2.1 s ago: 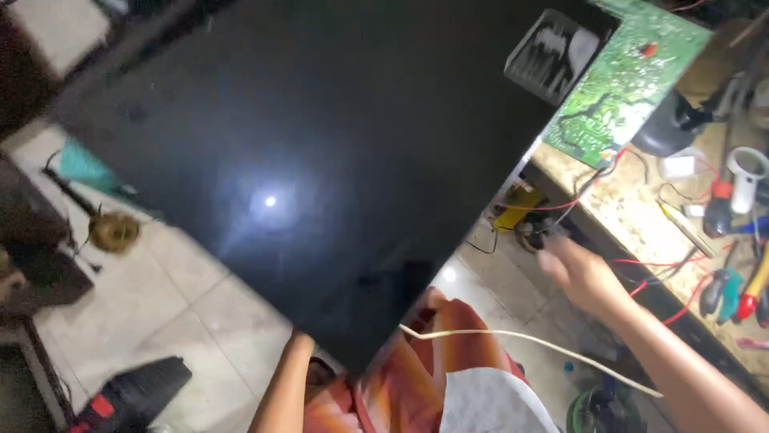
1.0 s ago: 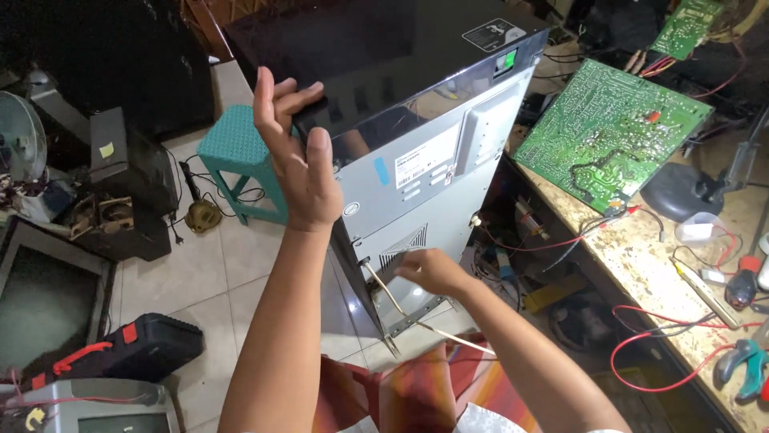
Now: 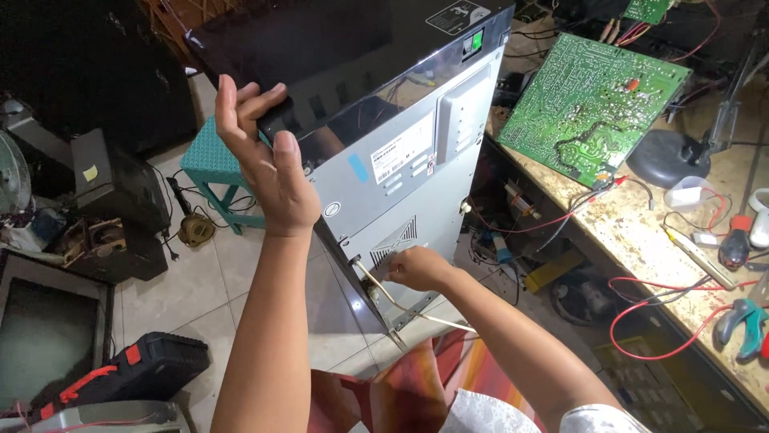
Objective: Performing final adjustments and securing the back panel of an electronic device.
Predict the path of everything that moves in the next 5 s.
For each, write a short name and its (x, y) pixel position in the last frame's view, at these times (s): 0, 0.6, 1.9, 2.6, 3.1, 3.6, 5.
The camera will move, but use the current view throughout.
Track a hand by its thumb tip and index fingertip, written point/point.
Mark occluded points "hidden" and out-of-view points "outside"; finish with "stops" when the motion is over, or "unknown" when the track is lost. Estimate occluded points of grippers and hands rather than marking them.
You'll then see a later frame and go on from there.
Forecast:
black and grey water dispenser: (373, 144) (377, 145) (366, 167) (374, 164) (373, 162) (375, 164) (407, 161)
cream power cord with plug: (433, 319) (433, 319) (433, 319) (433, 319) (433, 319) (433, 319) (551, 342)
left hand: (277, 138)/(228, 84) (276, 139)/(228, 85) (281, 146)/(226, 95) (282, 148)/(227, 95) (281, 147)/(227, 93) (281, 148)/(226, 96) (289, 145)/(299, 108)
right hand: (387, 277)/(393, 276) (390, 279)/(396, 277) (476, 126)/(485, 56) (472, 124)/(479, 55) (465, 127)/(471, 61) (470, 121)/(475, 60) outside

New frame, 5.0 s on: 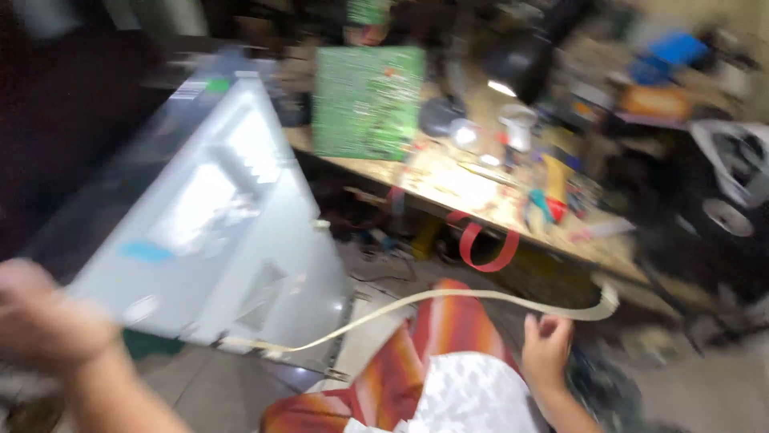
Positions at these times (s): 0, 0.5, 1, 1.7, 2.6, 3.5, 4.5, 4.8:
black and grey water dispenser: (180, 216) (178, 229) (176, 238) stops
cream power cord with plug: (433, 293) (418, 295) (393, 289) (294, 356) (285, 417) stops
yellow-tipped screwdriver: (487, 173) (487, 173) (487, 173) (486, 178) (248, 343) (208, 350) (224, 357) (213, 358)
right hand: (531, 321)/(539, 320) (610, 292)/(589, 299) (547, 313)/(529, 326) (491, 192)/(495, 177) (260, 357)/(258, 341) (215, 368)/(208, 345) (216, 372)/(211, 355) (215, 366)/(231, 384)

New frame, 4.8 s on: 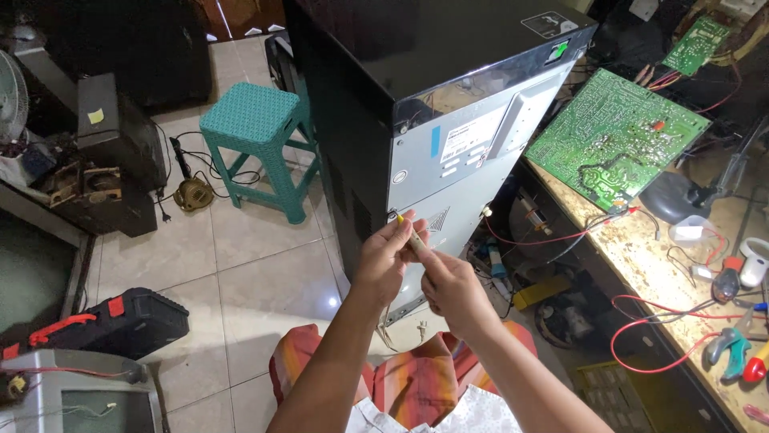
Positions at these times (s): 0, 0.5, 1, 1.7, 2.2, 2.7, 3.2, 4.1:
left hand: (409, 223)/(412, 215) (408, 224)/(410, 215) (412, 221)/(410, 212) (403, 222)/(405, 209) (406, 221)/(406, 212) (402, 221)/(405, 212) (396, 211)/(406, 211) (391, 216)/(397, 213)
right hand: (420, 248)/(416, 269) (426, 239)/(417, 275) (424, 245)/(407, 259) (419, 253)/(417, 259) (423, 262)/(426, 243) (423, 254)/(422, 239) (421, 250)/(425, 230) (440, 255)/(434, 245)

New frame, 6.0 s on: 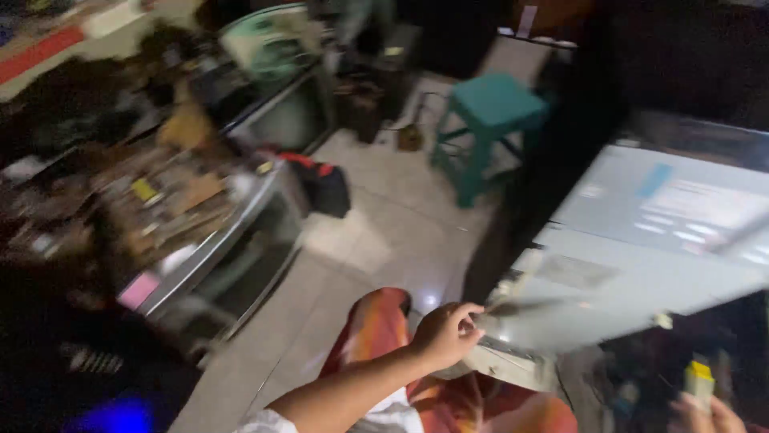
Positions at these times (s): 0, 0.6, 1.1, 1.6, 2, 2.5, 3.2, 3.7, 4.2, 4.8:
yellow-tipped screwdriver: (699, 387) (742, 362) outside outside outside outside outside outside outside outside
left hand: (479, 331)/(481, 312) (454, 292)/(463, 283) (687, 318)/(688, 319) outside outside outside outside outside outside outside

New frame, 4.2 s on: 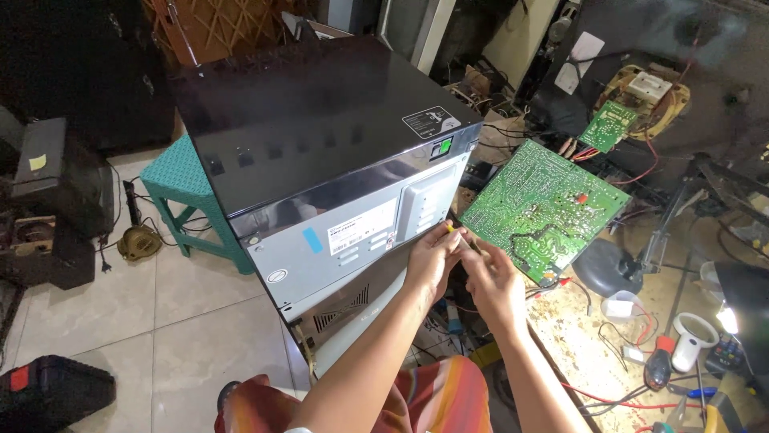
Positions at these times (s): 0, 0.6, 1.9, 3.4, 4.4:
yellow-tipped screwdriver: (466, 244) (469, 250) (506, 420) (285, 310) (284, 304)
left hand: (460, 230)/(450, 221) (449, 222)/(450, 222) (572, 345)/(575, 340) (267, 268)/(283, 252) (258, 263)/(281, 251)
right hand: (464, 253)/(474, 243) (464, 256)/(465, 240) (496, 418)/(499, 400) (281, 333)/(287, 299) (279, 330)/(291, 297)

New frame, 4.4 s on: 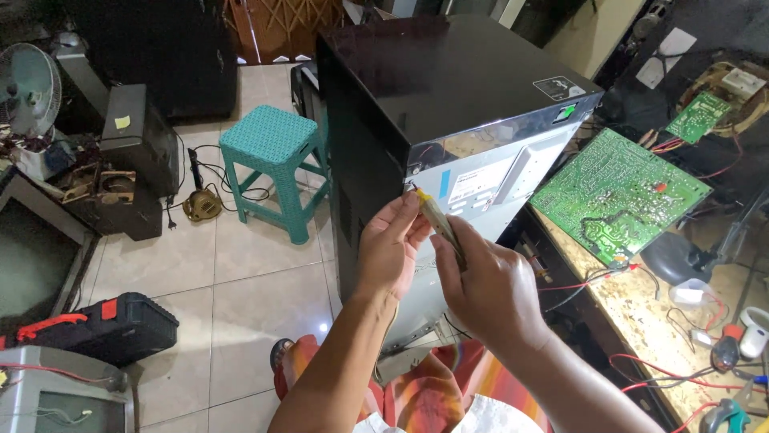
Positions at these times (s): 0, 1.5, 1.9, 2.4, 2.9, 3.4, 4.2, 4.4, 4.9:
yellow-tipped screwdriver: (442, 226) (441, 215) (441, 211) (441, 209) (444, 215) (439, 208) stops
left hand: (412, 194)/(420, 191) (406, 195)/(396, 186) (411, 190)/(379, 180) (411, 188)/(376, 178) (412, 191)/(376, 176) (410, 191)/(379, 176) (413, 193)/(378, 182) (413, 193)/(380, 184) (419, 194)/(415, 182)
right hand: (442, 244)/(443, 223) (442, 243)/(454, 220) (445, 235)/(454, 212) (449, 229)/(443, 211) (438, 224)/(453, 218) (441, 224)/(444, 213) (439, 226)/(449, 210) (448, 218)/(436, 203) (463, 214)/(441, 205)

